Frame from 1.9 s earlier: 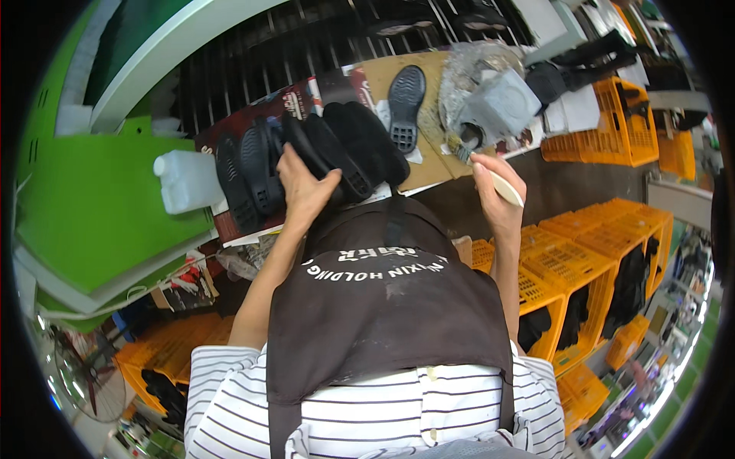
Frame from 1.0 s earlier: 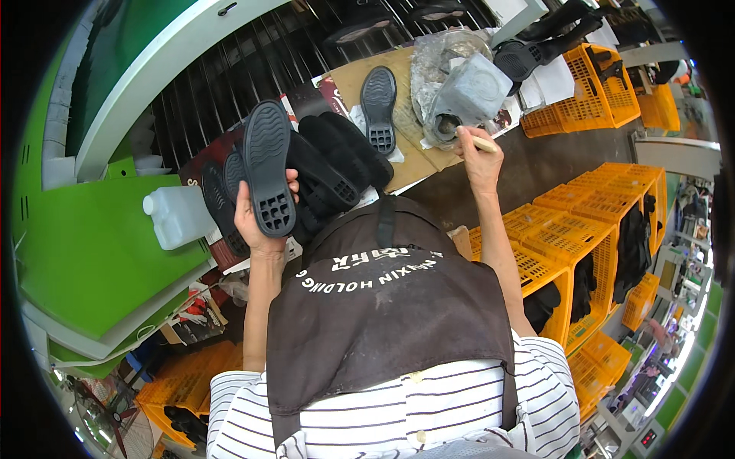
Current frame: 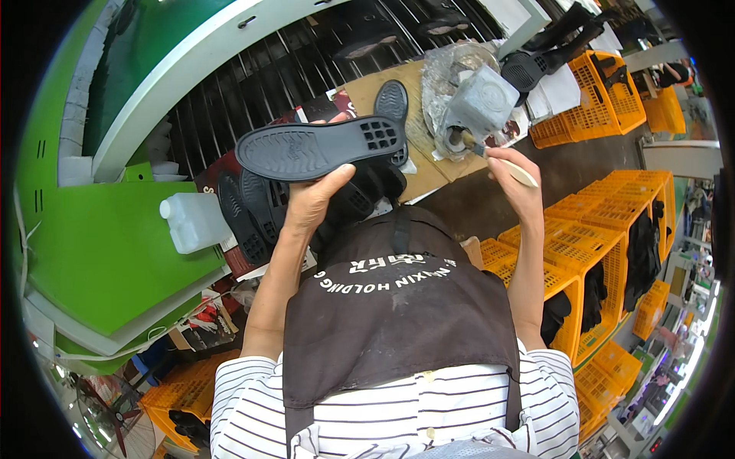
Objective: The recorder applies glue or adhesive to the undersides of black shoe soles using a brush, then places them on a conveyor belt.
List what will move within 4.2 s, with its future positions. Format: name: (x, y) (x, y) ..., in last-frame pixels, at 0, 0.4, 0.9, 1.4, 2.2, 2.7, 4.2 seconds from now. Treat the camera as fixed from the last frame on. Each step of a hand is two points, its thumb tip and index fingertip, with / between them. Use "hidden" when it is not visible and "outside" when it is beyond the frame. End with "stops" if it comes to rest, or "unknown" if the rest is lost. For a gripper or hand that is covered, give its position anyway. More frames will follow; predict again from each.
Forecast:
glue brush with cream handle: (501, 163) (480, 171) (420, 181) (430, 159) (425, 140) (404, 180) (434, 202)
black shoe sole: (322, 147) (359, 135) (390, 150) (400, 172) (373, 166) (353, 146) (376, 209)
left hand: (352, 169)/(330, 121) (405, 152)/(380, 98) (435, 176)/(407, 121) (429, 220)/(431, 168) (330, 150)/(391, 171) (313, 133)/(368, 135) (377, 172)/(401, 213)
right hand: (494, 162)/(490, 153) (478, 173)/(479, 162) (408, 182)/(406, 171) (418, 156)/(409, 148) (413, 138)/(403, 135) (390, 179)/(381, 176) (441, 223)/(429, 214)

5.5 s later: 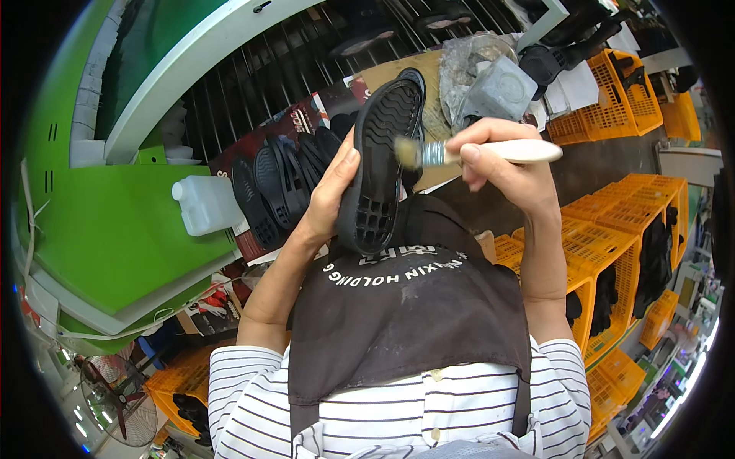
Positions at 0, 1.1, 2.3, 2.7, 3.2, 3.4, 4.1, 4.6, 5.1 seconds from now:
glue brush with cream handle: (477, 153) (430, 178) (440, 166) (444, 191) (458, 160) (445, 155) (468, 149) (474, 151) (452, 180)
black shoe sole: (381, 164) (379, 165) (359, 138) (337, 126) (321, 136) (321, 134) (307, 154) (337, 194) (351, 185)
left hand: (355, 147)/(382, 124) (346, 139)/(382, 127) (356, 152)/(346, 105) (342, 159)/(344, 107) (371, 188)/(348, 108) (368, 189)/(346, 107) (373, 189)/(338, 107) (372, 202)/(339, 143) (366, 172)/(346, 146)
right hand: (456, 150)/(448, 151) (420, 191)/(412, 176) (417, 167)/(411, 158) (424, 197)/(421, 188) (449, 173)/(435, 164) (440, 168)/(425, 158) (445, 145)/(441, 149) (472, 126)/(456, 143) (420, 170)/(419, 178)

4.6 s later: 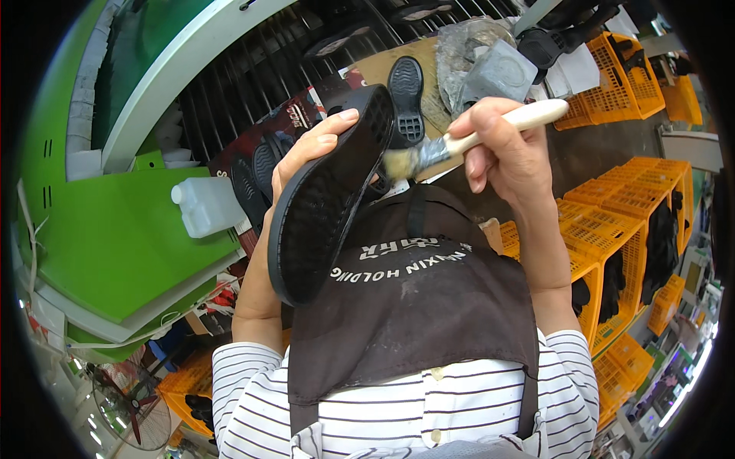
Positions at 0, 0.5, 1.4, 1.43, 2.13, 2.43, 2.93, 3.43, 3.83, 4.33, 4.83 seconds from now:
glue brush with cream handle: (473, 138) (452, 169) (450, 169) (444, 168) (409, 198) (411, 186) (449, 139) (542, 139) (550, 145) (520, 45) outside
black shoe sole: (333, 189) (348, 178) (356, 139) (360, 142) (359, 153) (360, 152) (369, 114) (454, 78) (479, 84) outside outside
left hand: (370, 195)/(331, 137) (363, 164)/(339, 139) (292, 132)/(363, 136) (293, 133)/(367, 137) (299, 142)/(369, 147) (310, 146)/(370, 148) (355, 137)/(396, 117) outside outside outside outside
right hand: (470, 112)/(454, 130) (417, 160)/(418, 168) (449, 164)/(434, 160) (439, 165)/(425, 162) (409, 206)/(392, 194) (407, 191)/(388, 175) (406, 185)/(428, 138) (497, 171)/(524, 128) (509, 169)/(535, 133) (452, 84)/(490, 38) outside

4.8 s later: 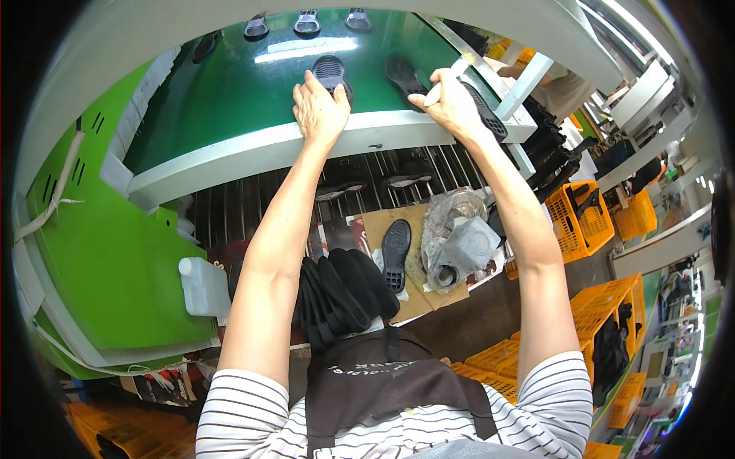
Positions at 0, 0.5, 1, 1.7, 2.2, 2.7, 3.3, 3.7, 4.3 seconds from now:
glue brush with cream handle: (449, 78) (486, 128) (469, 190) (398, 261) (404, 258) (422, 269) (418, 278) (417, 277) (411, 265)
left hand: (340, 87)/(305, 73) (339, 88)/(306, 74) (331, 87)/(301, 75) (334, 82)/(298, 69) (335, 84)/(302, 72) (394, 100)/(356, 66) (418, 101)/(385, 58) (421, 99)/(395, 58) (403, 135)/(396, 98)
right hand: (417, 100)/(438, 81) (457, 146)/(474, 132) (445, 197)/(456, 187) (383, 270)/(397, 262) (393, 264)/(401, 254) (406, 278)/(418, 263) (398, 289)/(413, 273) (396, 288)/(411, 273) (399, 274)/(407, 264)

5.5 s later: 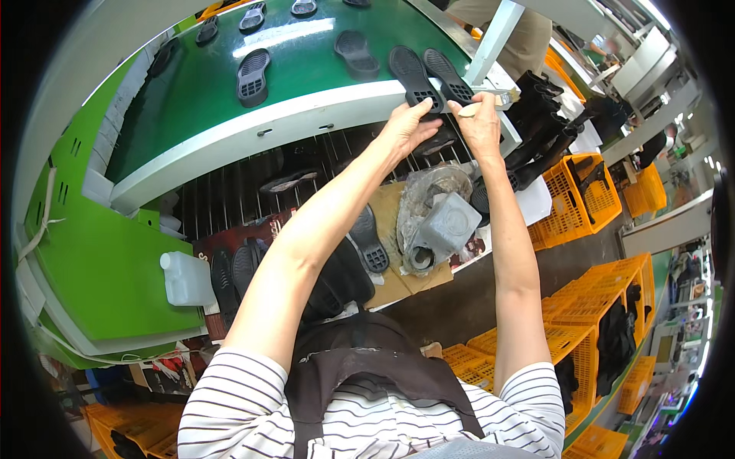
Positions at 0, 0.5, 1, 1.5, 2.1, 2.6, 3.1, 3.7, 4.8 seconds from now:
glue brush with cream handle: (482, 107) (473, 108) (443, 40) (453, 47) (425, 138) (380, 268) (477, 232) (475, 238) (437, 260)
black shoe sole: (415, 80) (345, 141) (288, 217) (272, 243) (294, 240) (354, 233) (453, 206) (451, 211) (456, 215)
black shoe sole: (448, 77) (435, 81) (414, 29) (427, 45) hidden hidden hidden hidden hidden
black shoe sole: hidden hidden hidden hidden hidden hidden hidden (344, 256) (298, 249)
left hand: (430, 97)/(428, 105) (348, 200)/(357, 182) (294, 290)/(303, 262) (287, 312)/(291, 285) (304, 304)/(308, 279) (363, 292)/(359, 274) (374, 321)/(378, 299) (375, 298)/(380, 278) (280, 262)/(274, 245)
right hand: (452, 106)/(478, 100) (445, 109)/(467, 99) (430, 49)/(436, 37) (436, 54)/(449, 47) (417, 51)/(424, 42) (355, 281)/(373, 261) (462, 238)/(472, 225) (450, 244)/(462, 233) (427, 254)/(430, 255)

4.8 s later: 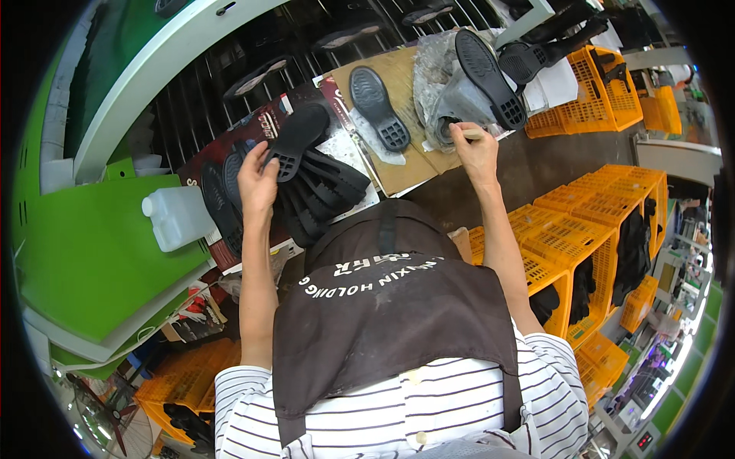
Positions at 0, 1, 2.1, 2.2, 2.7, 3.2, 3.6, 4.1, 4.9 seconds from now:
glue brush with cream handle: (466, 133) (471, 161) (416, 175) (410, 180) (436, 138) (427, 137) (409, 168) (406, 192) (409, 207)
black shoe sole: (335, 174) (355, 130) (383, 140) (389, 143) (395, 172) (362, 157) (351, 137) (355, 140) (385, 205)
black shoe sole: (295, 140) (312, 133) stops
left hand: (276, 160)/(266, 142) (310, 136)/(348, 125) (431, 175)/(410, 113) (434, 179)/(417, 117) (401, 219)/(412, 171) (322, 145)/(379, 168) (306, 124)/(364, 139) (324, 117)/(375, 123) (389, 190)/(404, 212)
right hand: (454, 126)/(457, 127) (462, 163)/(458, 155) (407, 170)/(403, 161) (401, 175)/(395, 164) (426, 136)/(417, 125) (416, 133)/(405, 126) (396, 165)/(384, 160) (398, 190)/(385, 186) (418, 228)/(403, 217)

